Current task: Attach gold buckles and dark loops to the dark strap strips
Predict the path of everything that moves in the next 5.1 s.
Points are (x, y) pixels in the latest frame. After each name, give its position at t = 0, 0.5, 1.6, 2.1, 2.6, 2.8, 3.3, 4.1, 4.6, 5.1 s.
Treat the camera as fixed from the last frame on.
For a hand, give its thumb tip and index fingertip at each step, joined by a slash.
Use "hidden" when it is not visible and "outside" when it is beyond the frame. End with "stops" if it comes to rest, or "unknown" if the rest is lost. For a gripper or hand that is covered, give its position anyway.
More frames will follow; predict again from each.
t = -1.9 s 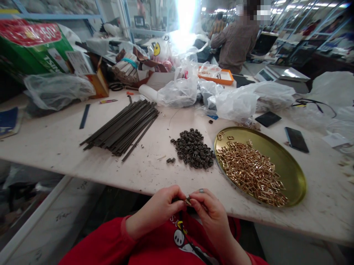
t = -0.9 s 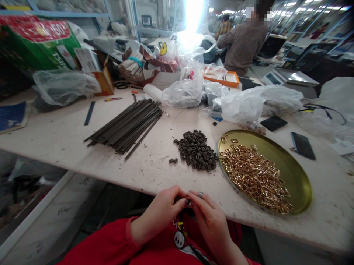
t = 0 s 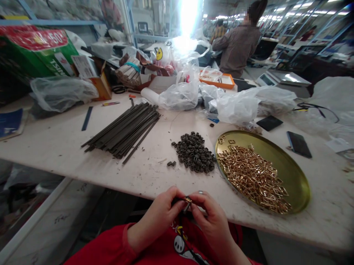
dark strap strip: (182, 231) (182, 231) (179, 198) (160, 182) (168, 173) (167, 179) (170, 184) (173, 191) (172, 193) (175, 195)
gold buckle: (188, 200) (188, 198) hidden hidden hidden hidden hidden (184, 186) (187, 189) (187, 193)
small dark loop: (174, 163) (174, 163) (174, 163) (175, 169) (176, 176) (176, 178) (178, 181) (177, 193) (179, 193) (181, 197)
left hand: (184, 201)/(186, 204) (185, 199)/(183, 203) (188, 197)/(195, 193) (169, 179)/(170, 184) (168, 175)/(171, 179) (174, 180)/(175, 186) (179, 184)/(178, 193) (179, 191)/(182, 178) (178, 193)/(181, 194) (181, 197)/(180, 198)
right hand: (193, 205)/(188, 202) (193, 201)/(189, 200) (189, 190)/(191, 190) (177, 166)/(173, 166) (178, 174)/(173, 173) (180, 178)/(174, 172) (181, 181)/(178, 180) (181, 187)/(180, 179) (181, 190)/(183, 187) (183, 194)/(184, 191)

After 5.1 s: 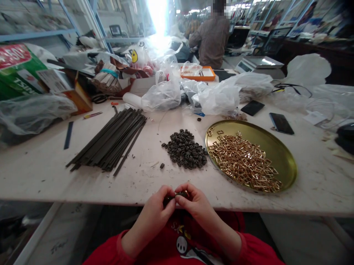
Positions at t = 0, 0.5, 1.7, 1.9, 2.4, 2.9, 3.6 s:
dark strap strip: (169, 199) (191, 244) (193, 249) (192, 248) (192, 248) (192, 252) (193, 262)
gold buckle: (181, 194) (184, 202) (184, 207) (183, 208) (184, 213) hidden hidden
small dark loop: (175, 199) (177, 203) hidden hidden hidden hidden (177, 225)
left hand: (176, 199)/(175, 200) (175, 209)/(171, 205) (178, 210)/(172, 212) (177, 213)/(171, 211) (174, 219)/(173, 220) (176, 218)/(176, 217) (179, 228)/(177, 226)
right hand: (177, 197)/(178, 193) (177, 209)/(179, 198) (181, 213)/(179, 203) (178, 215)/(179, 205) (182, 217)/(181, 214) (182, 217)/(178, 215) (181, 225)/(181, 225)

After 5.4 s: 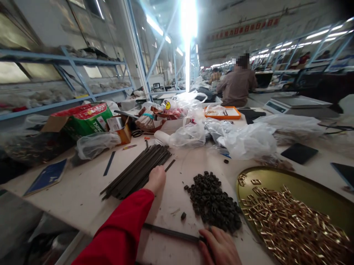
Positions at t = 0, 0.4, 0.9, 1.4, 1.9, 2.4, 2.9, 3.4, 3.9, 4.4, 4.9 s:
dark strap strip: (165, 169) (174, 175) (159, 241) outside outside (185, 252) (189, 252) (194, 242) (194, 254) (200, 241) (207, 248)
small dark loop: (183, 216) (184, 216) (194, 217) (196, 235) (203, 230) (203, 239) (202, 237) (197, 240) (204, 243) (202, 239) hidden
left hand: (168, 172)/(165, 170) (171, 181)/(175, 177) (169, 235)/(177, 231) (179, 261)/outside (188, 248)/(190, 264) (187, 253)/outside (191, 252)/(197, 262) (196, 245)/(197, 264) (195, 259)/(199, 252) (202, 245)/(200, 255) (208, 251)/outside

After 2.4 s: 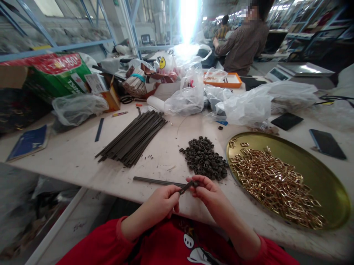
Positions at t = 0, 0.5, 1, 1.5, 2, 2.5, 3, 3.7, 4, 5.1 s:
dark strap strip: (180, 193) (184, 193) (188, 186) (188, 193) (192, 186) (198, 189) (192, 184) (193, 181) (187, 182) (185, 189)
gold buckle: hidden hidden hidden hidden hidden hidden hidden (203, 180) (195, 181) (196, 183)
left hand: (181, 194)/(186, 202) (185, 193)/(189, 199) (189, 188)/(189, 200) (188, 197)/(191, 193) (194, 188)/(191, 195) (199, 191)/(195, 202) (202, 185)/(200, 191) (205, 184)/(201, 187) (197, 183)/(193, 188) (185, 191)/(185, 202)
right hand: (194, 185)/(192, 180) (197, 180)/(192, 175) (191, 187)/(188, 180) (197, 187)/(196, 187) (240, 165)/(239, 167) (243, 162)/(238, 164) (233, 164)/(233, 165) (211, 189)/(201, 184) (197, 182)/(196, 183) (198, 183)/(194, 174)

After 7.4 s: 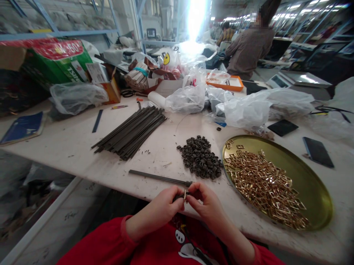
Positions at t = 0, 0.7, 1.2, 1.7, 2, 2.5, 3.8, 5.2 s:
dark strap strip: (186, 230) (183, 230) (182, 225) (178, 182) (175, 180) (173, 178) (175, 180) (175, 195)
gold buckle: (185, 195) (182, 193) (179, 191) hidden hidden hidden hidden (192, 191)
small dark loop: hidden hidden hidden hidden hidden (186, 167) (178, 180) (184, 196)
left hand: (182, 200)/(184, 205) (179, 199)/(184, 205) (180, 195)/(186, 181) (180, 185)/(182, 189) (176, 179)/(177, 184) (173, 178)/(174, 182) (172, 180)/(177, 174) (183, 194)/(183, 197)
right hand: (186, 196)/(188, 196) (190, 194)/(186, 191) (183, 189)/(184, 185) (187, 170)/(186, 171) (186, 165)/(185, 168) (187, 169)/(186, 168) (180, 179)/(178, 176) (186, 189)/(186, 192)

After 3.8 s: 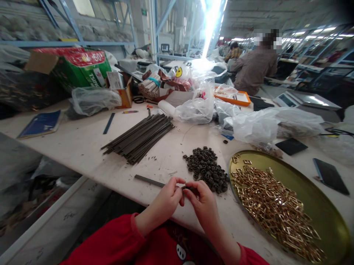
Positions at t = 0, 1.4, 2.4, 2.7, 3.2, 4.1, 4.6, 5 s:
dark strap strip: (183, 189) (182, 205) (196, 258) (196, 258) (197, 259) stops
gold buckle: hidden (199, 203) (202, 216) (202, 216) (203, 216) (200, 223) (194, 216) (194, 228)
small dark loop: (185, 190) (191, 207) (189, 221) (187, 220) (189, 219) (191, 219) (186, 215) (188, 224)
left hand: (179, 189)/(184, 183) (190, 205)/(190, 208) (192, 224)/(192, 218) (194, 227)/(195, 218) (190, 223)/(184, 237) (190, 223)/(186, 234) (186, 220)/(183, 231) (189, 227)/(187, 242)
right hand: (187, 189)/(185, 186) (194, 201)/(193, 203) (193, 215)/(192, 220) (193, 215)/(191, 220) (195, 216)/(192, 222) (194, 224)/(188, 210) (197, 217)/(191, 215) (199, 221)/(192, 222)

